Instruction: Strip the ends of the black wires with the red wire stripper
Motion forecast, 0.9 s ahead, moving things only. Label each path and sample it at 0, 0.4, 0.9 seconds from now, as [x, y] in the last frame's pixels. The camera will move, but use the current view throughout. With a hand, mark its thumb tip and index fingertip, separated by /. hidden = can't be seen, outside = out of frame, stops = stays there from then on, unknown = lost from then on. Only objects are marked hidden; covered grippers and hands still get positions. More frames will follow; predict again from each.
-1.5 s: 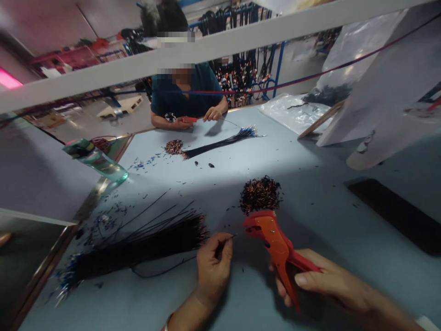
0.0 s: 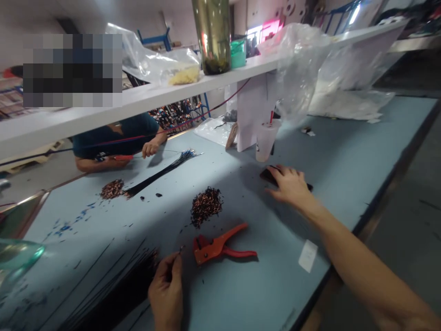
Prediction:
right hand: [267, 188]/[267, 170] [275, 183]/[277, 168] [274, 182]/[281, 166]

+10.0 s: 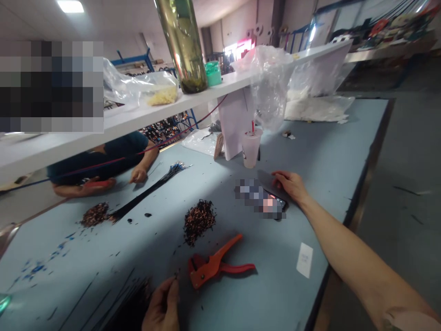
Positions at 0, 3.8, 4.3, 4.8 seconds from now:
plastic cup with red straw: [252, 149] outside hidden hidden
right hand: [271, 175]/[270, 172] outside unknown

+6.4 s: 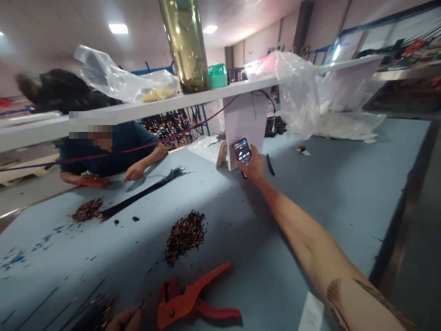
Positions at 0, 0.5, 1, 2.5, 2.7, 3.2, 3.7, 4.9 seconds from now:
red wire stripper: [191, 299] [191, 299] [191, 299] [198, 298] [203, 285] [203, 291] [196, 328] [169, 305]
right hand: [239, 160]/[251, 145] [235, 161]/[247, 147] [213, 239]/[205, 232] [211, 304]/[201, 269] [214, 288]/[206, 260] [219, 305]/[207, 275] outside/[197, 322] [183, 328]/[166, 305]

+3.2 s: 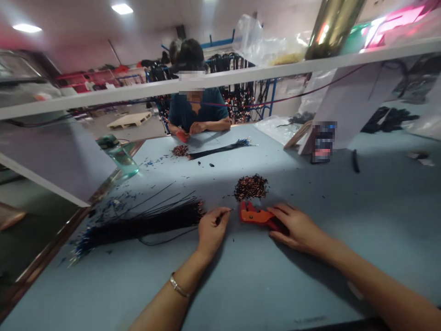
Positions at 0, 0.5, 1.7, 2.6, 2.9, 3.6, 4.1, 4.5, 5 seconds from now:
red wire stripper: [263, 218] [274, 221] [250, 206] [252, 213] [249, 215] [239, 238] [251, 216] [249, 218] [248, 221]
left hand: [229, 212]/[232, 212] [229, 212]/[232, 215] [228, 208]/[229, 210] [225, 211]/[227, 214] [223, 210]/[225, 214] [224, 209]/[225, 213] [222, 210]/[224, 211] [222, 210]/[224, 212] [223, 215]/[223, 222]
right hand: [273, 231]/[266, 212] [290, 236]/[268, 223] [259, 221]/[246, 207] [257, 227]/[243, 214] [253, 234]/[242, 220] [249, 232]/[232, 220] [258, 235]/[245, 224] [257, 238]/[243, 227] [255, 240]/[242, 232]

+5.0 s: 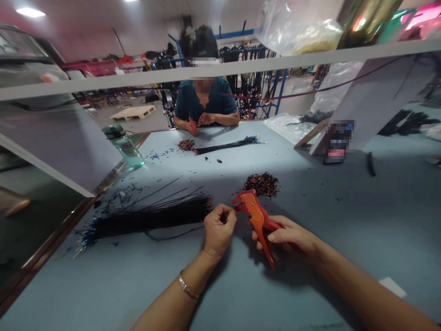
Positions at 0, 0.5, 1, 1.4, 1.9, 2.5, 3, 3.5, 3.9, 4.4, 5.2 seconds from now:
red wire stripper: [260, 220] [260, 219] [260, 218] [260, 218] [253, 224] [255, 223] [254, 220] [279, 200] [267, 216] [265, 217] [263, 221]
single black wire: [192, 230] [192, 230] [195, 232] [197, 235] [200, 235] [202, 234] [202, 235] [196, 234] [189, 238] [192, 236] [193, 234]
left hand: [234, 211]/[234, 219] [235, 213]/[235, 220] [240, 217]/[240, 224] [245, 215]/[243, 224] [247, 221]/[246, 222] [254, 223]/[252, 222] [255, 220]/[250, 225] [243, 211]/[244, 213] [232, 206]/[235, 206] [235, 207]/[238, 206] [236, 208]/[239, 209]
right hand: [269, 240]/[254, 231] [270, 238]/[254, 226] [266, 237]/[254, 227] [265, 240]/[258, 234] [269, 238]/[252, 212] [269, 237]/[254, 216] [268, 234]/[258, 224] [275, 214]/[266, 206] [272, 231]/[258, 223] [271, 235]/[256, 225] [268, 235]/[255, 230]

